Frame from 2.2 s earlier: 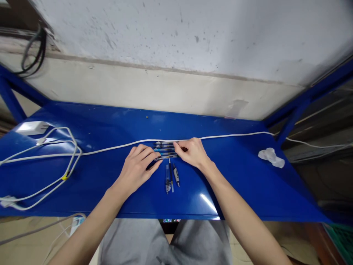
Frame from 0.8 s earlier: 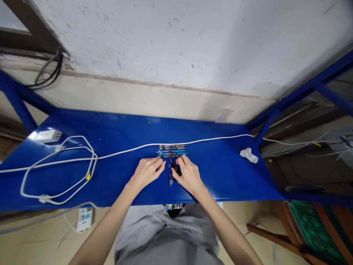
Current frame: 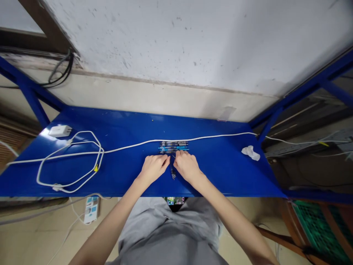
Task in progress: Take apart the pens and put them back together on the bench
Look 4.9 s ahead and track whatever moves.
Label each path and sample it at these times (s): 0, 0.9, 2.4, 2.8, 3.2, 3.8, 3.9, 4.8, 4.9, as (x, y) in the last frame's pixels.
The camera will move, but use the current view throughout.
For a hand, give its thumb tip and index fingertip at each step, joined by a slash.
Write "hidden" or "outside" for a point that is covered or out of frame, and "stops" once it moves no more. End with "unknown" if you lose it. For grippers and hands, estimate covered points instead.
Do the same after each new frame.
blue translucent pen barrel: (172, 169) (168, 169) (168, 163) (170, 161) (170, 138) stops
thin pen ink refill: hidden (178, 160) (177, 159) (179, 157) (190, 148) (182, 134) (183, 134) (178, 138) (178, 138)
left hand: (168, 158)/(164, 165) (170, 160)/(166, 164) (170, 160)/(168, 160) (173, 159)/(171, 160) (178, 135)/(177, 134) (177, 136)/(178, 135) (176, 135)/(177, 135) (173, 135)/(175, 135) (173, 135)/(175, 136)
right hand: (177, 159)/(176, 158) (179, 159)/(179, 160) (179, 159)/(176, 158) (180, 157)/(179, 157) (186, 148)/(186, 150) (191, 127)/(191, 130) (192, 127)/(191, 130) (181, 135)/(181, 137) (181, 135)/(181, 138)

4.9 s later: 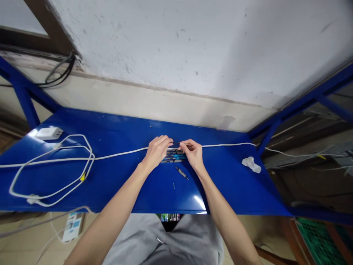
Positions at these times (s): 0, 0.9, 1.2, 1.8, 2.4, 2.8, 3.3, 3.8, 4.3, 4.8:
small pen spring: (174, 185) (174, 185) (174, 185) (174, 185) (174, 179) (182, 141) (181, 144) hidden hidden hidden
left hand: (172, 142)/(173, 143) (173, 145)/(175, 147) (175, 146)/(176, 150) (177, 145)/(176, 149) (175, 145)/(175, 148) (173, 143)/(173, 145) (173, 144)/(173, 146) (179, 149)/(180, 146) (179, 149)/(181, 146) (179, 148)/(179, 149)
right hand: (180, 143)/(180, 146) (181, 144)/(183, 155) (179, 145)/(180, 154) (175, 186)/(172, 180) (173, 181)/(172, 177) (183, 141)/(188, 141) (184, 143)/(186, 142) (181, 144)/(182, 147) (181, 144)/(182, 154) (182, 172)/(183, 171)

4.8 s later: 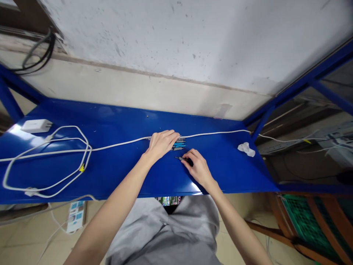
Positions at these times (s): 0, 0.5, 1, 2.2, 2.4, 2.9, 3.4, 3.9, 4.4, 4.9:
blue translucent pen barrel: (173, 136) (172, 135) (174, 135) hidden hidden (168, 125) (166, 126) (165, 125) (167, 128) (168, 129)
grey pen top section with clip: (184, 160) (182, 132) (183, 133) (180, 135) (180, 135) (177, 126) (174, 128) (173, 127) (174, 129) (176, 131)
left hand: (178, 137)/(178, 138) (174, 134)/(174, 135) (175, 135)/(175, 136) (182, 145)/(195, 130) (176, 135)/(183, 120) (168, 127)/(168, 127) (166, 128)/(168, 125) (166, 129)/(168, 119) (168, 128)/(169, 128) (169, 130)/(171, 127)
right hand: (182, 160)/(183, 158) (185, 130)/(180, 130) (186, 131)/(181, 131) (182, 134)/(179, 142) (185, 131)/(183, 141) (184, 126)/(181, 131) (180, 127)/(177, 132) (182, 128)/(179, 130) (180, 129)/(178, 130) (182, 130)/(179, 134)

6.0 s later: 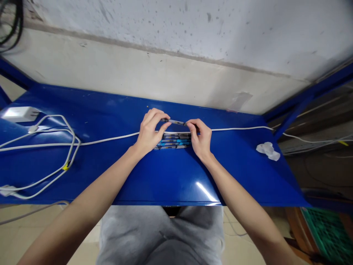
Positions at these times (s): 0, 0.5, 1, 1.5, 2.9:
blue translucent pen barrel: (167, 121) (168, 122) (168, 120) (169, 121) (171, 127)
left hand: (170, 122)/(170, 120) (169, 121)/(168, 122) (169, 121)/(170, 120) (169, 122)/(170, 123) (175, 129)/(175, 128)

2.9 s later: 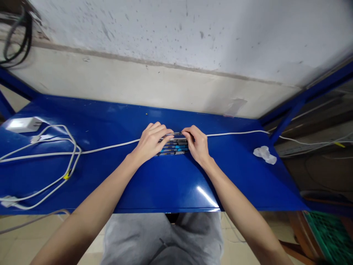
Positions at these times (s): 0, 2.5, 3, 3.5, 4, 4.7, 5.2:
blue translucent pen barrel: (169, 135) (167, 142) (167, 142) (167, 142) (167, 142) hidden hidden
grey pen top section with clip: (179, 133) (181, 142) (181, 142) (181, 142) (181, 142) hidden hidden
left hand: (173, 136)/(173, 135) (167, 160)/(172, 154) (165, 159)/(171, 151) (162, 145)/(168, 136) (155, 134)/(162, 140) (185, 163)/(179, 158) (180, 153)/(177, 152)

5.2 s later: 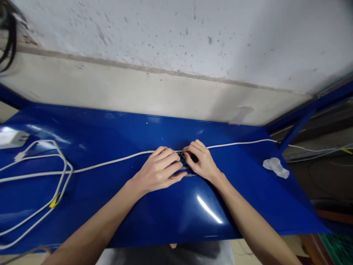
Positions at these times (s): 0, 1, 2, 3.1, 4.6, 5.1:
left hand: (185, 171)/(181, 169) (186, 175)/(181, 174) (181, 162)/(182, 157) (166, 156)/(171, 159) (166, 155)/(170, 156) (173, 155)/(170, 156)
right hand: (185, 152)/(182, 155) (190, 150)/(183, 147) (185, 157)/(185, 161) (187, 155)/(182, 155) (179, 159)/(176, 158) (180, 160)/(174, 159)

